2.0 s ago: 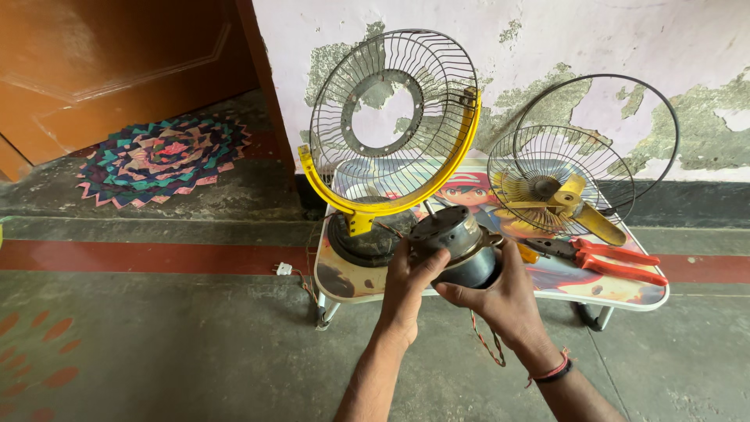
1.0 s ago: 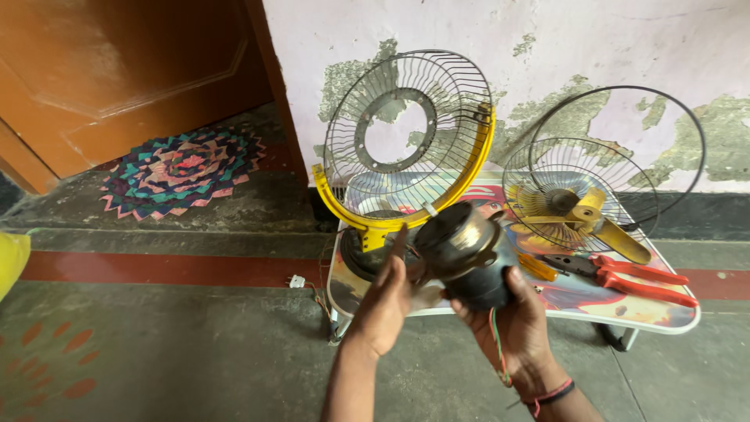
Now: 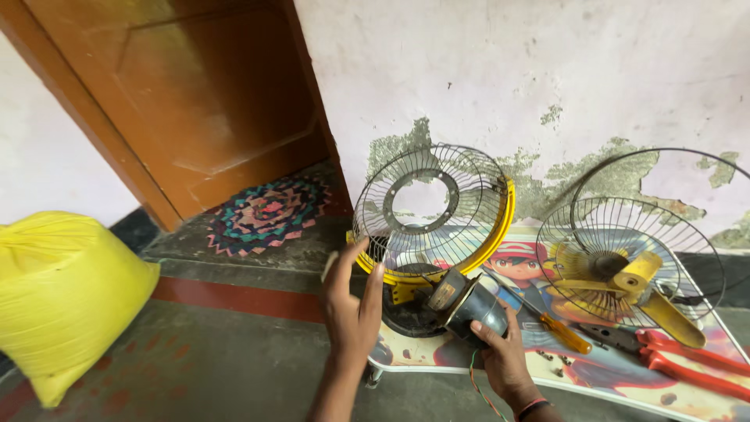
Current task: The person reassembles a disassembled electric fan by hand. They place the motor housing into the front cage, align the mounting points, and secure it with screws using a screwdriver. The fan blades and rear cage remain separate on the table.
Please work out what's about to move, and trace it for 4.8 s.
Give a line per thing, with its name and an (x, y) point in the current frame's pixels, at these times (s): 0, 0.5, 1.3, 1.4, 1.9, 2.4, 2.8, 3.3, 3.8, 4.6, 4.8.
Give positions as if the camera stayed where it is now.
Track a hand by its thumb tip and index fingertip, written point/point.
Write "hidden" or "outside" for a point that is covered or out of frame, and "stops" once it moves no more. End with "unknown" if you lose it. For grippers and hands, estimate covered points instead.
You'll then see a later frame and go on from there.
black fan motor with wires: (469, 307) (469, 307) (477, 321) (477, 320) (485, 300) (454, 261) (445, 257) (441, 250) (437, 241) (440, 237) (435, 242)
wire fan cage on yellow stand: (425, 223) (427, 219) (412, 241) (412, 243) (410, 242) (413, 254) (423, 264) (432, 255) (439, 256) (443, 251) (440, 250)
left hand: (378, 266)/(364, 243) (421, 178)/(410, 144) (432, 177)/(403, 170) (430, 170)/(405, 168) (422, 164)/(396, 177) (427, 181)/(398, 182) (440, 197)/(415, 196) (445, 197)/(424, 189) (454, 192)/(431, 199) (435, 200)/(429, 196) (421, 205)/(430, 177)
right hand: (477, 325)/(487, 299) (477, 325)/(487, 298) (487, 340)/(494, 303) (488, 338)/(495, 302) (506, 317)/(506, 290) (447, 283)/(486, 249) (435, 278)/(481, 246) (424, 265)/(475, 238) (414, 259)/(471, 233) (416, 252)/(476, 230) (410, 254)/(471, 230)

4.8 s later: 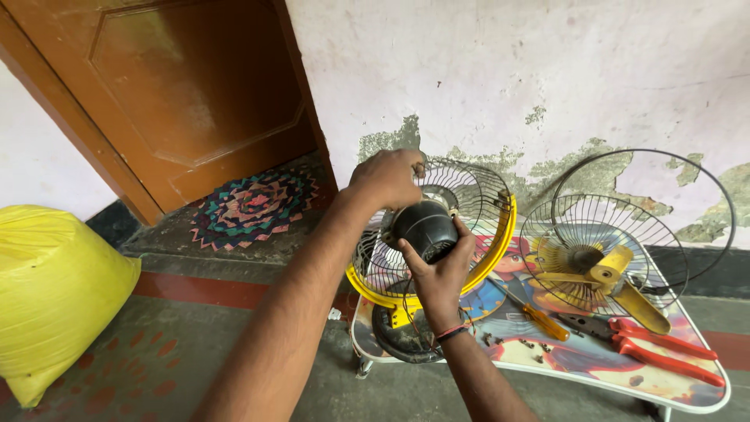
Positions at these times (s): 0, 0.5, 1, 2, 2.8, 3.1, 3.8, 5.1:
left hand: (412, 195)/(420, 168) (412, 200)/(401, 169) (408, 192)/(395, 176) (393, 203)/(395, 161) (376, 217)/(383, 188) (375, 212)/(383, 184) (376, 213)/(384, 183) (449, 177)/(411, 185)
right hand: (402, 242)/(459, 218) (404, 239)/(461, 219) (397, 251)/(456, 214) (402, 258)/(443, 207) (404, 230)/(451, 221) (403, 233)/(457, 216) (407, 238)/(455, 220) (402, 250)/(443, 209)

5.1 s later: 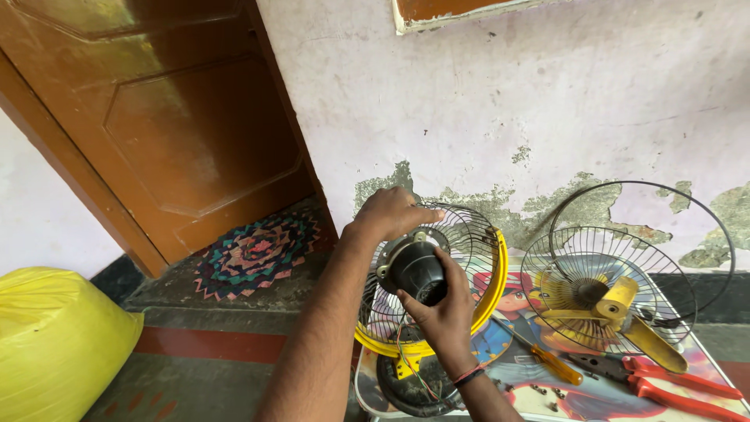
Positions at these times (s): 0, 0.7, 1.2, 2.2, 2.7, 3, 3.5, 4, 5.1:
left hand: (441, 219)/(406, 227) (438, 220)/(408, 228) (441, 221)/(412, 226) (443, 221)/(413, 217) (444, 220)/(414, 223) (442, 222)/(415, 221) (380, 254)/(375, 241) (375, 259)/(372, 240) (375, 258)/(374, 240)
right hand: (401, 293)/(438, 251) (407, 286)/(449, 250) (404, 285)/(452, 254) (403, 285)/(455, 255) (401, 282)/(447, 258) (403, 281)/(447, 258) (405, 278)/(446, 253) (428, 300)/(447, 255) (412, 302)/(447, 257)

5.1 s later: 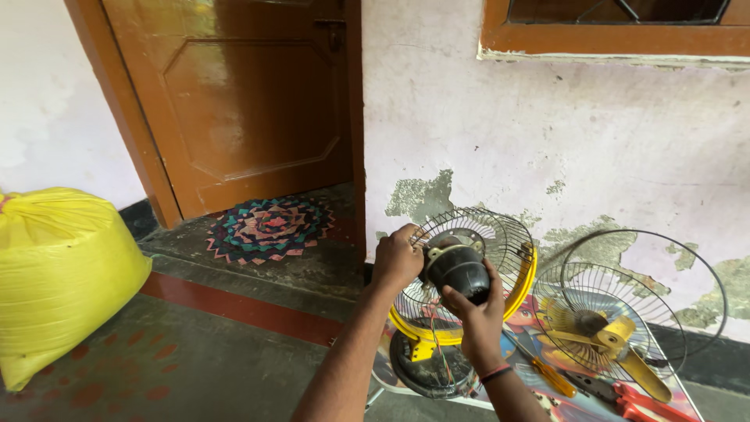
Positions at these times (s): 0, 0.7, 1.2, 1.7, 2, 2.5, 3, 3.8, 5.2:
black fan motor with wires: (457, 270) (452, 263) (452, 266) (457, 265) (496, 309) (481, 358) (486, 359) (522, 385) (549, 313)
wire fan cage on yellow stand: (459, 277) (456, 276) (458, 276) (459, 274) (457, 275) (460, 274) (472, 274) (474, 272) (465, 278)
left hand: (416, 247)/(417, 231) (411, 251)/(417, 229) (409, 250)/(418, 230) (407, 246)/(414, 224) (407, 246)/(413, 227) (409, 246)/(417, 228) (448, 248)/(429, 217) (470, 203)/(471, 207) (456, 272)/(457, 244)
right hand: (449, 291)/(484, 259) (434, 279)/(481, 253) (432, 282)/(482, 254) (442, 278)/(483, 260) (511, 326)/(527, 299) (510, 350)/(491, 329) (515, 346)/(491, 324) (565, 384)/(535, 356) (579, 318)/(576, 305)

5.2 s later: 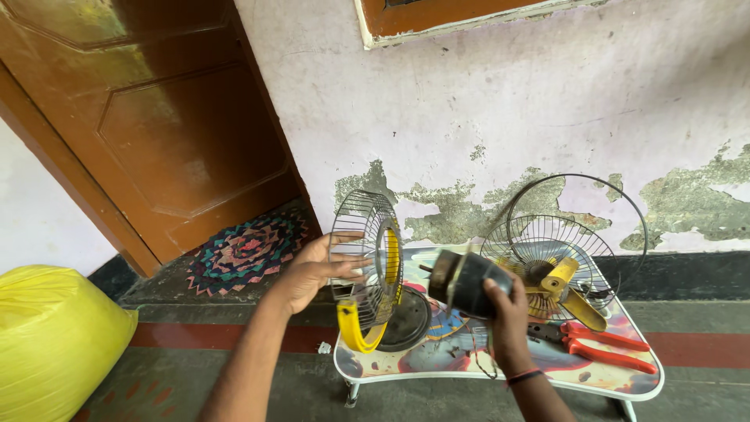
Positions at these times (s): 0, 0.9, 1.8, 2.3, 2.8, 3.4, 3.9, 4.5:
black fan motor with wires: (469, 282) (401, 274) (392, 277) stops
wire fan cage on yellow stand: (369, 270) (368, 271) (374, 264) (375, 261) (377, 262) stops
left hand: (353, 267)/(361, 239) (328, 268)/(351, 258) (389, 241)/(375, 191) (372, 257)/(365, 191) (377, 250)/(362, 191) stops
right hand: (492, 281)/(494, 268) (398, 283)/(426, 255) (372, 293)/(415, 266) (374, 303)/(409, 261) (368, 303)/(408, 260) (392, 330)/(435, 281) (516, 365)/(522, 358) (498, 369)/(504, 361)

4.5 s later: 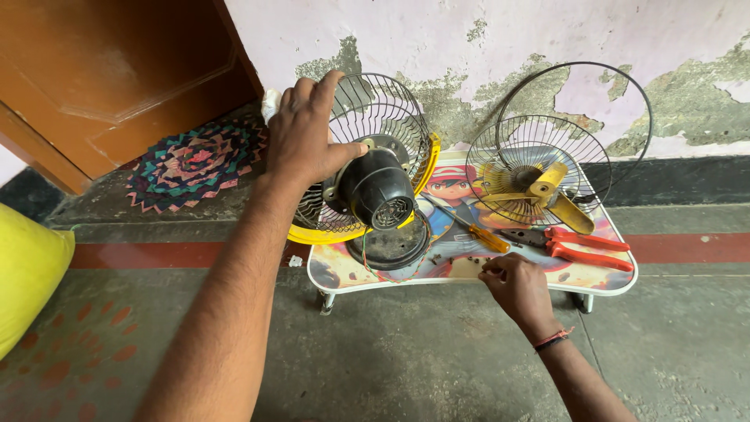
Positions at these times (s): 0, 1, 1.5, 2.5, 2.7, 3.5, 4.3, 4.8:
small dark screw: (484, 271) (378, 148) (369, 146) stops
left hand: (360, 151)/(337, 71) (362, 152)/(335, 69) (362, 153)/(336, 70) (358, 152)/(335, 72) (360, 153)/(336, 71) (362, 155)/(337, 70) (382, 188)/(335, 69) (356, 220)/(366, 84)
right hand: (483, 275)/(489, 268) (391, 158)/(391, 148) (378, 153)/(380, 145) (371, 152)/(374, 150) (373, 153)/(376, 148) (448, 232)/(434, 228) (407, 176)/(409, 214) (382, 188)/(380, 219)

